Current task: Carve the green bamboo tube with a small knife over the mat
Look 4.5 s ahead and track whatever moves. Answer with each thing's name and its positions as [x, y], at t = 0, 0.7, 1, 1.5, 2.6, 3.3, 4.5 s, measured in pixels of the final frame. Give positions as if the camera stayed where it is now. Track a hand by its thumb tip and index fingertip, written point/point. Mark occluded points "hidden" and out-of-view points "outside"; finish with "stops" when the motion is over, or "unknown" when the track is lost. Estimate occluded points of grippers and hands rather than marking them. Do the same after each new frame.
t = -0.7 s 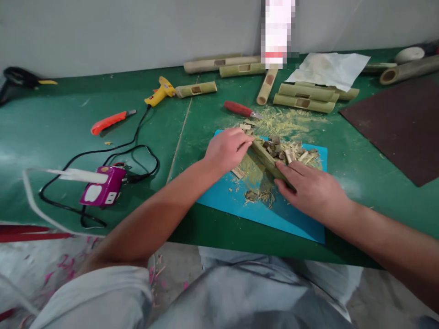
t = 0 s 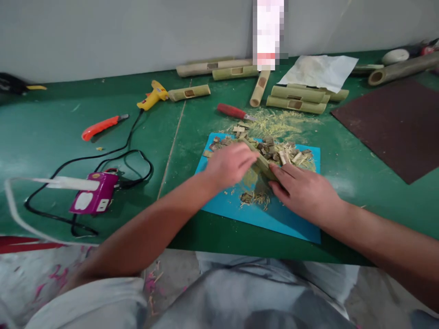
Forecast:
small carving blade: hidden hidden [249, 142] hidden [244, 145] [243, 147] [236, 142]
left hand: [253, 155]/[255, 154] [256, 158]/[259, 157] [245, 144]/[248, 142] [250, 154]/[252, 154] [243, 147]/[247, 145] [244, 150]/[244, 150] [238, 146]/[237, 143]

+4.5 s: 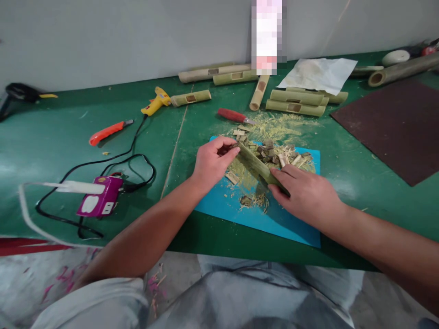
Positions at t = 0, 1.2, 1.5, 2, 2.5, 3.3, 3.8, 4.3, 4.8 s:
left hand: [238, 149]/[237, 147] [240, 151]/[242, 146] [240, 151]/[243, 145] [252, 163]/[256, 159] [252, 163]/[256, 161] [252, 159]/[255, 160] [252, 160]/[254, 160] [253, 161]/[254, 161] [253, 161]/[254, 164]

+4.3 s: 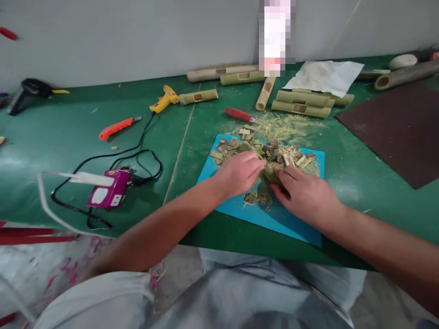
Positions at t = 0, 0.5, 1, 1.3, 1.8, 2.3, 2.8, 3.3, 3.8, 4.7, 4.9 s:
left hand: [258, 159]/[259, 159] [258, 159]/[258, 162] [254, 155]/[252, 160] [255, 155]/[252, 161] [253, 154]/[251, 161] [252, 154]/[251, 159] [254, 156]/[250, 162] [252, 154]/[249, 160] [254, 153]/[252, 158] [254, 155]/[252, 159] [256, 158]/[254, 162]

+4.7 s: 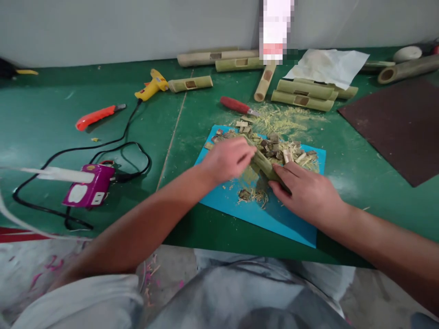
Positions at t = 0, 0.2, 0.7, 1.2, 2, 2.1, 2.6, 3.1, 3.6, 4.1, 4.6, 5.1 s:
small carving blade: hidden hidden hidden hidden [249, 141] [248, 140] [242, 133] [238, 131] [239, 132] [244, 136] [244, 140] [248, 143]
left hand: [253, 151]/[251, 155] [255, 154]/[253, 158] [256, 155]/[252, 160] [254, 153]/[252, 158] [244, 143]/[249, 142] [244, 142]/[248, 141] [239, 135]/[244, 134] [237, 132]/[239, 135] [237, 135]/[241, 134] [241, 139]/[244, 138] [241, 141]/[243, 141] [248, 149]/[251, 146]

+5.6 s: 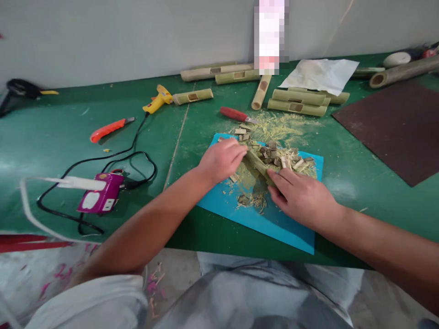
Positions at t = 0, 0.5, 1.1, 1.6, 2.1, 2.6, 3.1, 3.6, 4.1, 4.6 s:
left hand: [248, 158]/[250, 158] [250, 158]/[250, 159] [255, 164]/[257, 162] [252, 160]/[252, 160] [245, 152]/[247, 151] [249, 158]/[252, 157] [247, 157]/[251, 155] [247, 160]/[253, 157] [246, 156]/[249, 155] [250, 158]/[253, 157]

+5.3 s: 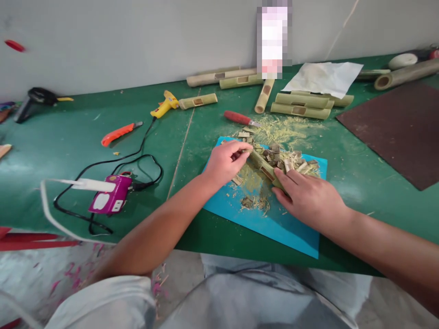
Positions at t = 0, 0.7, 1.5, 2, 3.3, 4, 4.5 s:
green bamboo tube being carved: [267, 170] [267, 170] [266, 170] [266, 169] [268, 171] [268, 169] [265, 155]
small carving blade: [251, 149] [251, 155] hidden hidden hidden [251, 154] [244, 139]
blue cutting mat: [264, 195] [264, 195] [264, 195] [264, 195] [264, 195] [262, 189] [258, 170]
left hand: [248, 153]/[251, 151] [249, 158]/[250, 154] [248, 156]/[253, 154] [250, 157]/[255, 156] [253, 161]/[257, 157] [249, 156]/[253, 155] [241, 142]/[246, 139]
right hand: [277, 186]/[277, 171] [277, 185]/[277, 170] [276, 186]/[277, 171] [277, 185]/[276, 171] [276, 186]/[274, 172] [279, 182]/[277, 168] [276, 165]/[274, 153]

